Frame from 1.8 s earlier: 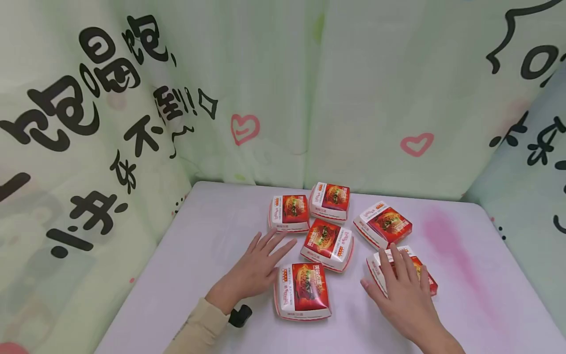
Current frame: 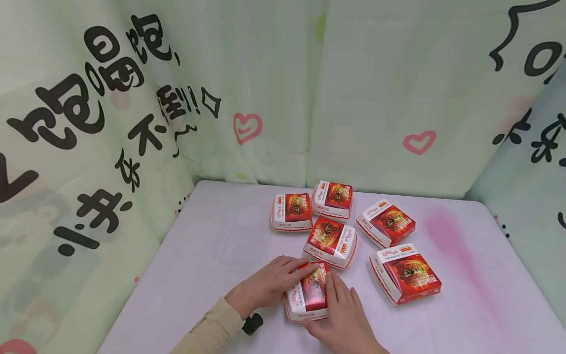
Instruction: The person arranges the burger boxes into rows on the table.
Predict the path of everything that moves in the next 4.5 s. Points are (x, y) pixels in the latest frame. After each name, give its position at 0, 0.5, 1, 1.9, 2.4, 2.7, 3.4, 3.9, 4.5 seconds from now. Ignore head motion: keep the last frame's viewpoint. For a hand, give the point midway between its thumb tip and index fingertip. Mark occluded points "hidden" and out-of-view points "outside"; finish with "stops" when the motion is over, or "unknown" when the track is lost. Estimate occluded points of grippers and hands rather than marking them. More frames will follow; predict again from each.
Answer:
left hand: (312, 277) (315, 282) (319, 281) (321, 285) (320, 285) (316, 279) (308, 279) (309, 282) (307, 285)

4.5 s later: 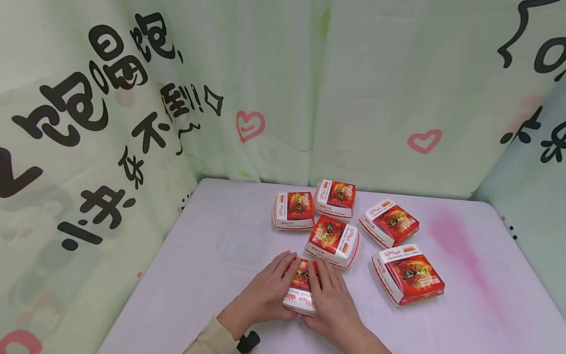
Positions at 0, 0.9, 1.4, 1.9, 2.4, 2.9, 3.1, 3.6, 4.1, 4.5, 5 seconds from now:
red and white burger box: (303, 284) (285, 285) (276, 283) (273, 282) (272, 280) stops
left hand: (308, 284) (290, 282) (282, 281) (278, 280) (277, 277) (278, 279) (283, 278) (302, 266) (318, 251) (327, 245) (333, 244)
right hand: (311, 287) (295, 286) (290, 286) (288, 287) (290, 283) (298, 285) (304, 283) (324, 270) (345, 260) (348, 254) (345, 250)

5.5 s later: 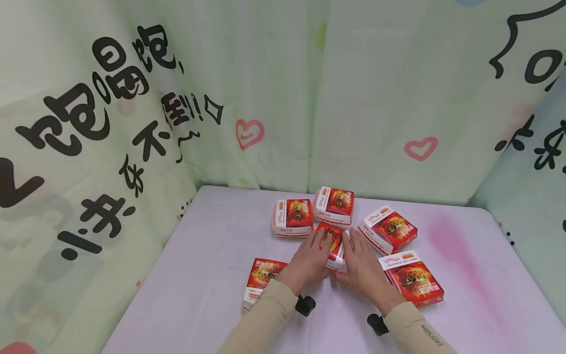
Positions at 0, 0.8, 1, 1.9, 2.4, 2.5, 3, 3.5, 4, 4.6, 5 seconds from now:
red and white burger box: (332, 248) (333, 250) (334, 251) (340, 260) (343, 264) (343, 264) (342, 262) (340, 265) (342, 276) (340, 282) (338, 284)
left hand: (336, 252) (335, 256) (335, 255) (343, 261) (340, 263) (339, 262) (341, 266) (341, 267) (341, 276) (340, 281) (339, 284)
right hand: (344, 252) (345, 254) (345, 254) (349, 266) (350, 276) (352, 275) (352, 274) (351, 277) (351, 280) (350, 281) (348, 284)

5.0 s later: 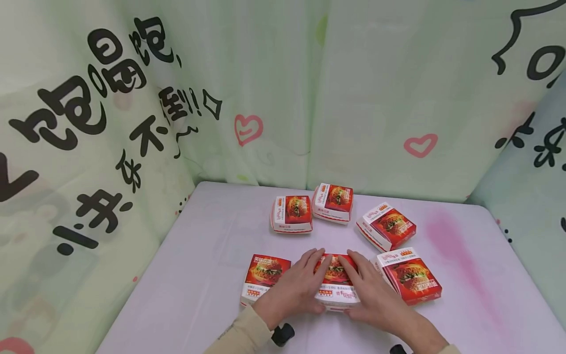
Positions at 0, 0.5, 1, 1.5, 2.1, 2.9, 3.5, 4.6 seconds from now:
red and white burger box: (336, 281) (332, 287) (327, 291) (325, 291) (322, 292) stops
left hand: (337, 281) (334, 288) (330, 293) (326, 292) (324, 295) (324, 296) (329, 295) (355, 272)
right hand: (346, 281) (341, 287) (336, 290) (333, 293) (330, 295) (329, 297) (332, 291) (383, 272)

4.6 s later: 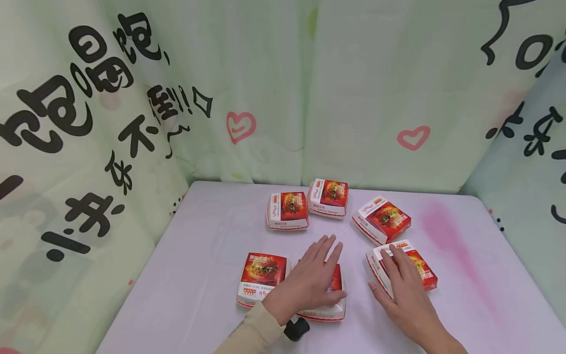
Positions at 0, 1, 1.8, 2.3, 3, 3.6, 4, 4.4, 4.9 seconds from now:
red and white burger box: (402, 269) (402, 269) (401, 269) (402, 270) (402, 274) (398, 277) (398, 282) (399, 286) (398, 278)
left hand: (352, 267) (369, 263) (384, 266) (394, 273) stops
right hand: (380, 265) (416, 268) (410, 274) (406, 276) (409, 278) (404, 281) (404, 284) (405, 286) (404, 280)

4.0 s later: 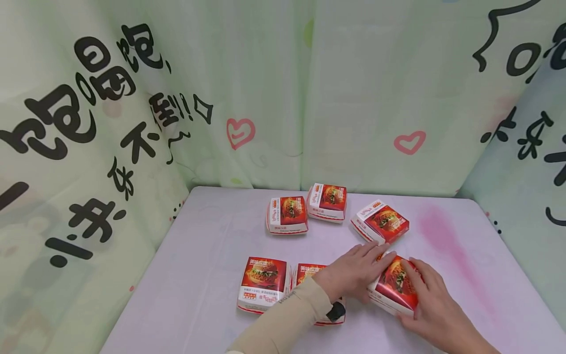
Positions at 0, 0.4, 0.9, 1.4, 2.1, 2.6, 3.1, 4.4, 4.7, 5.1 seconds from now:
red and white burger box: (397, 284) (398, 288) (396, 280) (396, 276) (397, 274) (398, 277) (398, 291) (395, 294) (392, 297) (387, 294)
left hand: (390, 277) (393, 280) (390, 276) (391, 275) (396, 276) (395, 280) (392, 281) (391, 290) (389, 292) (385, 291)
right hand: (403, 286) (403, 288) (403, 282) (411, 266) (399, 269) (403, 274) (400, 287) (400, 292) (399, 296) (390, 294)

